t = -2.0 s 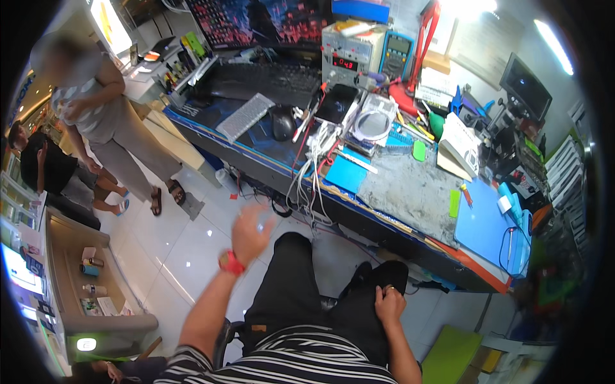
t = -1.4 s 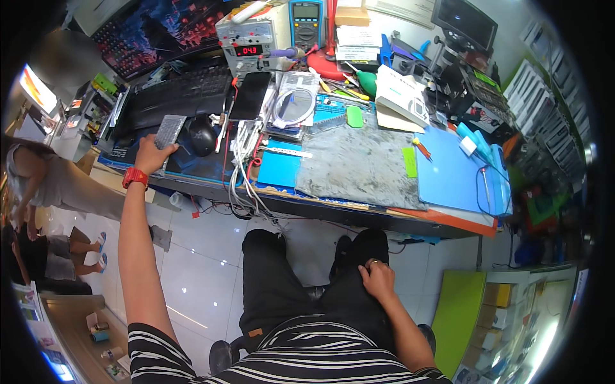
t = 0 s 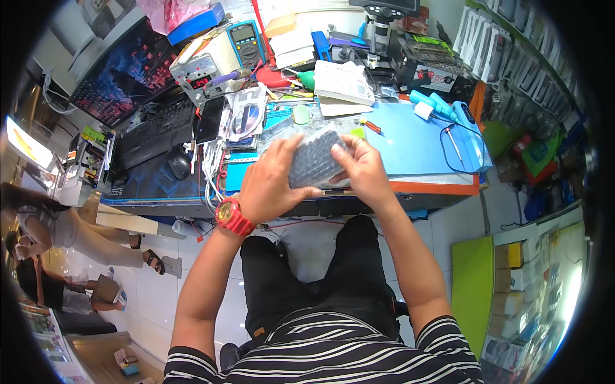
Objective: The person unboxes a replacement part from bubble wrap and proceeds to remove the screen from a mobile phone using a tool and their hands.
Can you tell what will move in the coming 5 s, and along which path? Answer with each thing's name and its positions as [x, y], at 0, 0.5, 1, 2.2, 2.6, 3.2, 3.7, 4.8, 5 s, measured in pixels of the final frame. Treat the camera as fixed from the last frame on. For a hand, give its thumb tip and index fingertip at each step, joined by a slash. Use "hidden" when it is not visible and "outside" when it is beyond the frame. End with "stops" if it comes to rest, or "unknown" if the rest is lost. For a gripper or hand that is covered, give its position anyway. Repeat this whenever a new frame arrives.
bubble wrap sleeve: [316, 158] [318, 139] [314, 167] [289, 321] [299, 333] [302, 335] [343, 339] [393, 345] [401, 346]
left hand: [314, 188]/[301, 137] [278, 152]/[295, 141] [298, 178]/[290, 167] [302, 307]/[302, 295] [309, 324]/[308, 323] [309, 330]/[313, 329] [326, 314]/[322, 306] [368, 327]/[371, 327] [366, 329]/[371, 329]
right hand: [331, 150]/[327, 141] [359, 110]/[354, 108] [346, 146]/[337, 149] [307, 301]/[308, 297] [325, 324]/[325, 320] [321, 341]/[322, 331] [335, 323]/[338, 319] [372, 345]/[370, 339] [373, 343]/[372, 338]

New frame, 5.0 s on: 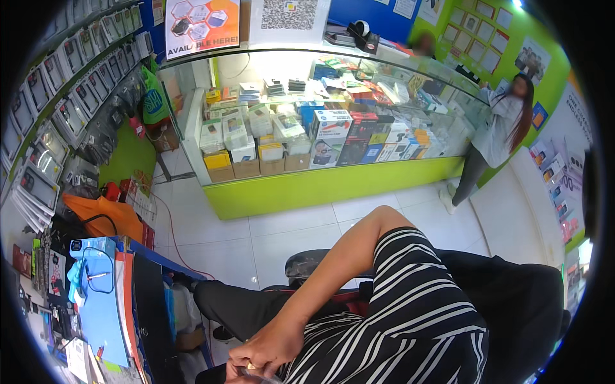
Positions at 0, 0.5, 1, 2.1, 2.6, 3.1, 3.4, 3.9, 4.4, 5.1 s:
bubble wrap sleeve: [258, 376] hidden hidden hidden hidden hidden hidden [221, 362] [203, 363] [240, 372]
left hand: [259, 383]/[258, 379] outside [253, 381]/[257, 383] [263, 372]/[252, 356] [265, 374]/[251, 356] [266, 375]/[249, 353] [262, 380]/[243, 356] [243, 379]/[225, 349] [166, 371]/[183, 342] [201, 367]/[206, 356]
right hand: [273, 377]/[271, 373] outside/[265, 382] [261, 380]/[258, 373] outside/[253, 374] outside outside/[272, 381] [259, 377]/[256, 369] [228, 364]/[228, 356] [256, 383]/[215, 372] [222, 363]/[215, 354]

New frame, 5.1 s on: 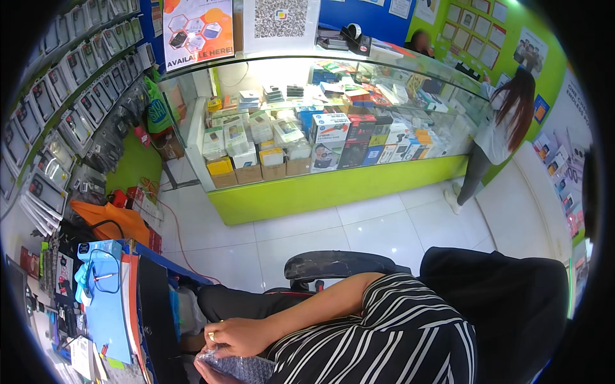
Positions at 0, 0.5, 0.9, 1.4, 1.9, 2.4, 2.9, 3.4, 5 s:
bubble wrap sleeve: [240, 368] [248, 368] [244, 363] [232, 380] outside outside outside outside outside
left hand: [203, 362]/[208, 352] [207, 358]/[208, 353] [219, 357]/[219, 349] [229, 381]/[224, 358] outside outside outside outside outside
right hand: [222, 358]/[216, 349] [220, 357]/[217, 351] [228, 348]/[221, 347] [208, 373]/[209, 369] outside [101, 382]/[101, 381] [96, 381]/[95, 381] unknown

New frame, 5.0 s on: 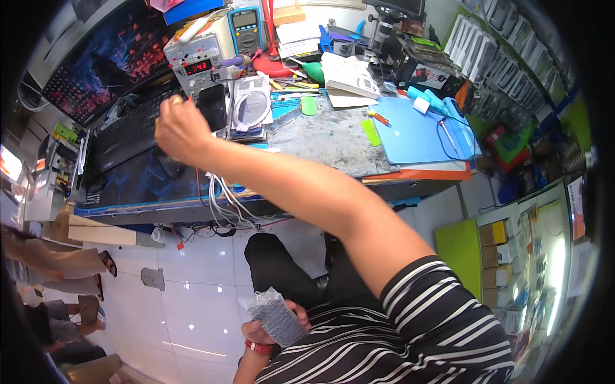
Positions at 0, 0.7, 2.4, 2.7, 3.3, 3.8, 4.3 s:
bubble wrap sleeve: [275, 318] [300, 298] [316, 305] [317, 300] [283, 321] [265, 310] [301, 273]
silver craft knife: hidden [348, 150] [338, 282] [334, 271] [188, 153] [190, 147] [190, 147]
left hand: [249, 326]/[292, 304] [314, 310]/[309, 281] [328, 317]/[331, 288] [334, 319]/[338, 290] [277, 319]/[299, 294] [246, 306]/[279, 279] [281, 268]/[316, 241]
right hand: [165, 133]/[171, 126] [376, 154]/[373, 147] [345, 281]/[349, 271] [338, 266]/[345, 258] [207, 169]/[200, 159] [212, 224]/[203, 206] [326, 293]/[324, 284]

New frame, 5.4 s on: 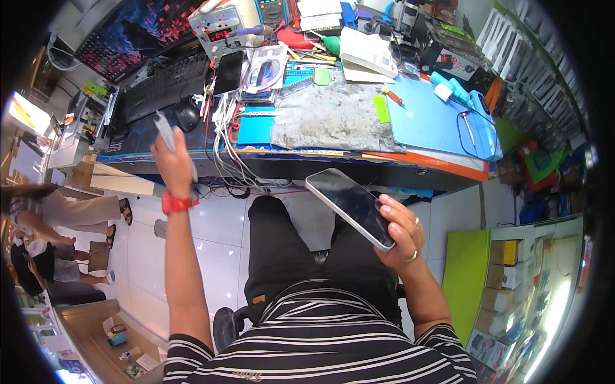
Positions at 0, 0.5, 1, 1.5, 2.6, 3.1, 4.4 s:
bubble wrap sleeve: [169, 137] [148, 101] [152, 113] stops
smartphone with black screen and silver frame: [351, 208] [345, 212] [287, 231] [296, 245] [284, 235] [282, 235] [231, 248]
left hand: [180, 132]/[165, 131] [153, 96]/[127, 103] [233, 212]/[281, 177] [262, 245]/[301, 204] [247, 209]/[285, 195] [244, 211]/[284, 199] [206, 227]/[218, 213]
right hand: [374, 221]/[392, 221] [374, 229]/[388, 232] [307, 280]/[307, 265] [314, 223]/[310, 210] [331, 217]/[323, 210] [322, 236]/[316, 230] [244, 111]/[246, 105]

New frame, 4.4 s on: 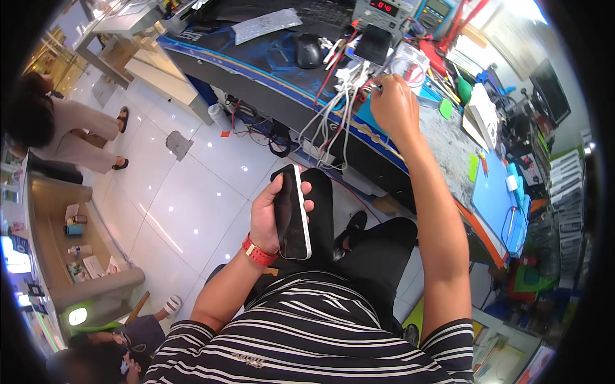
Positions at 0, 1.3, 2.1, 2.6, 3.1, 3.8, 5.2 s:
smartphone with black screen and silver frame: [291, 212] [277, 207] [269, 196] [303, 227] [343, 278] [352, 283] [354, 288]
small thin metal pry blade: hidden hidden hidden [402, 102] [374, 248] [378, 255] [374, 262]
left hand: [275, 177]/[295, 170] [254, 173]/[276, 168] [245, 164]/[265, 159] [305, 203]/[315, 205] [361, 265]/[362, 262] [365, 270]/[365, 267] [370, 280]/[368, 273]
right hand: [378, 91]/[379, 87] [360, 80]/[364, 75] [361, 80]/[365, 86] [395, 107]/[398, 101] [377, 252]/[383, 245] [377, 263]/[384, 256] [376, 276]/[383, 260]

